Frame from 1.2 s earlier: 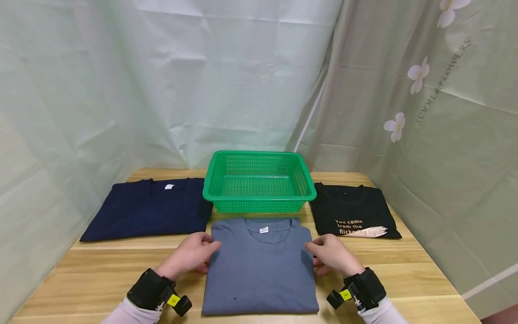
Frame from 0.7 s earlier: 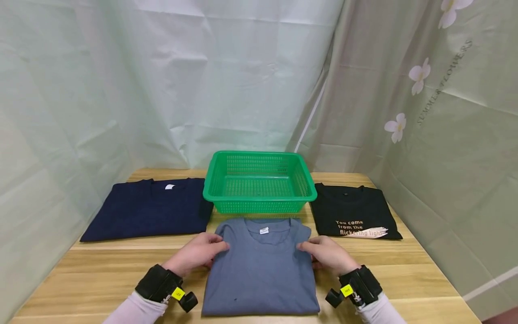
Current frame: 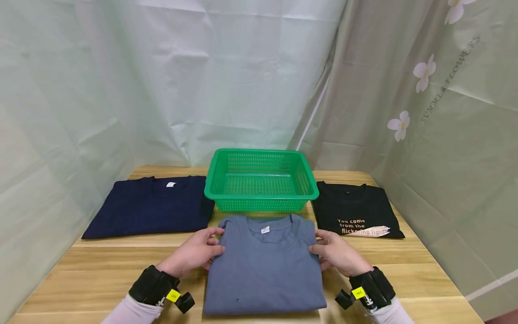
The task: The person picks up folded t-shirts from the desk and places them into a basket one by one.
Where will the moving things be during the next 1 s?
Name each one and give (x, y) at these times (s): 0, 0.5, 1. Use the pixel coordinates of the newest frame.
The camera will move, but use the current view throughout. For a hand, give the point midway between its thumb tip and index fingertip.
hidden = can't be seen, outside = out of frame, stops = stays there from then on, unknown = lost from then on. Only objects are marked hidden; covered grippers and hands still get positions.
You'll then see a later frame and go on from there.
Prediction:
grey-blue folded t-shirt: (265, 264) (268, 259) (270, 248)
left hand: (216, 241) (217, 234) (214, 222)
right hand: (297, 244) (304, 238) (307, 225)

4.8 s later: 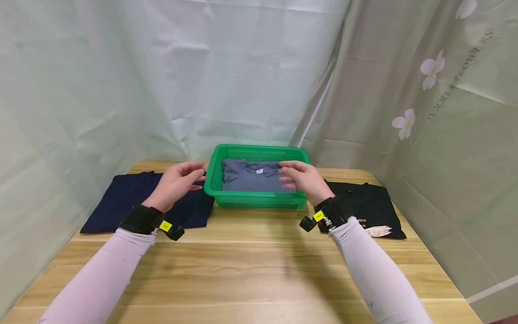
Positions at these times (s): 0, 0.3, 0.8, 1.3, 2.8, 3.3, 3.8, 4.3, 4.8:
navy folded t-shirt: (146, 200) (146, 200) (146, 200) (146, 200) (157, 207) (156, 215) (154, 225) (150, 235) (146, 243)
left hand: (195, 167) (174, 180) (124, 197) (104, 195) (114, 210) (112, 220) (107, 228) (100, 238) (95, 246)
right hand: (272, 166) (256, 179) (222, 209) (191, 217) (184, 230) (184, 240) (183, 252) (180, 266) (178, 276)

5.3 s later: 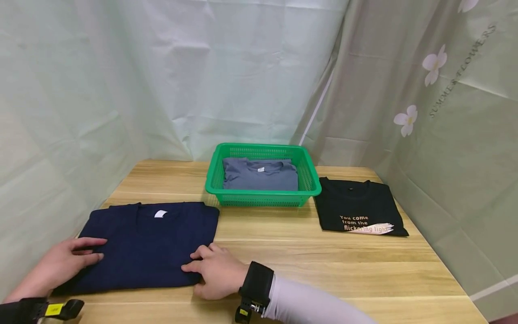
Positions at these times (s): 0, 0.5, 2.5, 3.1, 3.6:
navy folded t-shirt: (145, 247) (144, 246) (126, 223) (150, 204) (184, 196)
left hand: (95, 246) (81, 231) unknown
right hand: (177, 279) (195, 229) (185, 200) (208, 181) (232, 176)

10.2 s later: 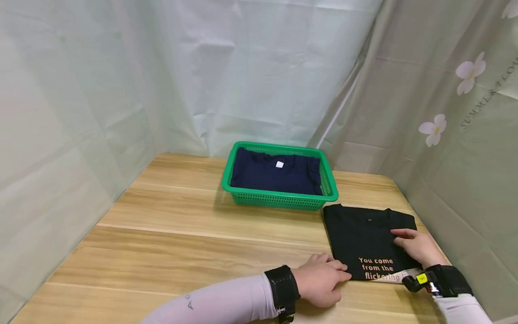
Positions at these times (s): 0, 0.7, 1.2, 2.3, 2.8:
black printed folded t-shirt: (373, 243) (377, 248) (378, 247) (396, 241) (408, 222)
left hand: (339, 287) (330, 243) (333, 240) (344, 228) (351, 212)
right hand: (387, 236) (413, 235) (414, 239) (433, 231) unknown

